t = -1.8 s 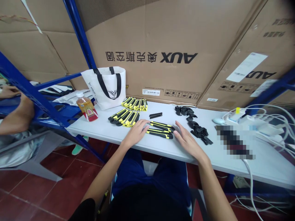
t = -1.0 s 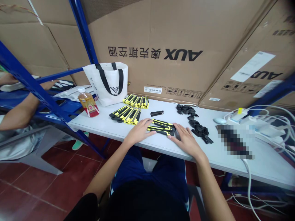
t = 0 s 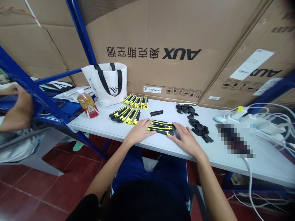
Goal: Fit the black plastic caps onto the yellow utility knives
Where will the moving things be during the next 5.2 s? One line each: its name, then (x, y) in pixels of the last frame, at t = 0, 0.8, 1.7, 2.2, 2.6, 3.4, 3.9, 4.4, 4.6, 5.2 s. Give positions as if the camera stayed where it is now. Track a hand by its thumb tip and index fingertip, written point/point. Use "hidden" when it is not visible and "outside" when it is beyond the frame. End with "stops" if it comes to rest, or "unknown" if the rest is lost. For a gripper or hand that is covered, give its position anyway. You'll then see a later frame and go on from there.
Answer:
pair of yellow-black utility knives: (162, 124) (162, 124) (162, 124) (162, 124) (163, 122) (170, 121) (156, 116) (146, 112) (152, 111) (152, 115)
left hand: (156, 132)/(153, 121) (156, 132)/(153, 121) (155, 132)/(153, 126) (155, 133)/(153, 127) (156, 135)/(156, 126) (155, 129)/(154, 129) (158, 126)/(159, 124) (153, 120)/(149, 114) (153, 121)/(152, 118) (154, 122)/(153, 114)

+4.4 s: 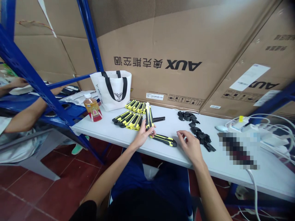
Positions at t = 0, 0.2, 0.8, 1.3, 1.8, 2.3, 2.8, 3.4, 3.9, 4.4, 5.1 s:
pair of yellow-black utility knives: (149, 118) (155, 117) (155, 121) (153, 118) (148, 119) (150, 124) (148, 121) (151, 118) (151, 119) (152, 118) (153, 122)
left hand: (155, 126)/(152, 120) (156, 127)/(155, 124) (157, 128)/(155, 120) (152, 123)/(150, 122) (146, 119)/(149, 118) (144, 118)/(147, 128) (151, 123)/(150, 124) (153, 124)/(151, 117) (154, 125)/(151, 118) (152, 122)/(151, 122) (152, 122)/(151, 128)

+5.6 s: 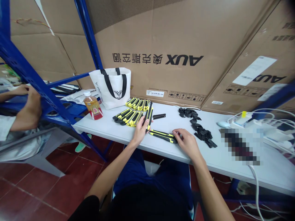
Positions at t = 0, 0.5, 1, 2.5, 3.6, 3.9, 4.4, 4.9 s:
pair of yellow-black utility knives: (148, 117) (147, 114) (148, 116) (147, 114) (147, 117) (147, 117) (146, 117) (148, 125)

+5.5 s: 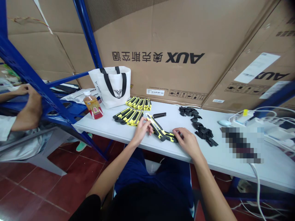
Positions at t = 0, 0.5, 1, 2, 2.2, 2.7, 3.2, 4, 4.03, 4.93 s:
pair of yellow-black utility knives: (156, 127) (158, 123) (165, 125) stops
pair of yellow-black utility knives: (167, 136) (167, 136) (165, 137) (162, 136) (160, 130) (156, 127) (150, 122) hidden hidden (153, 116)
left hand: (152, 121)/(148, 122) (154, 123)/(151, 123) (155, 127)/(156, 123) (160, 142)/(158, 135) (159, 134)/(158, 126) (155, 130)/(150, 123) (152, 120)/(154, 119) unknown

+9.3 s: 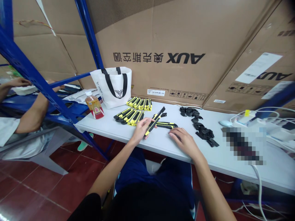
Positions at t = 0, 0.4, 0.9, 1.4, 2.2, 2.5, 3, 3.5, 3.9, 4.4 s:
pair of yellow-black utility knives: (154, 122) (154, 123) (151, 123) (148, 120) (147, 113) (150, 114) (146, 116) (150, 115) (147, 116) (146, 118)
left hand: (152, 119)/(154, 122) (155, 122)/(154, 123) (147, 115)/(148, 125) (150, 118)/(147, 123) (152, 121)/(149, 117) (154, 120)/(150, 121) (152, 119)/(150, 117) (151, 117)/(149, 123) (150, 117)/(151, 119) (146, 117)/(149, 124)

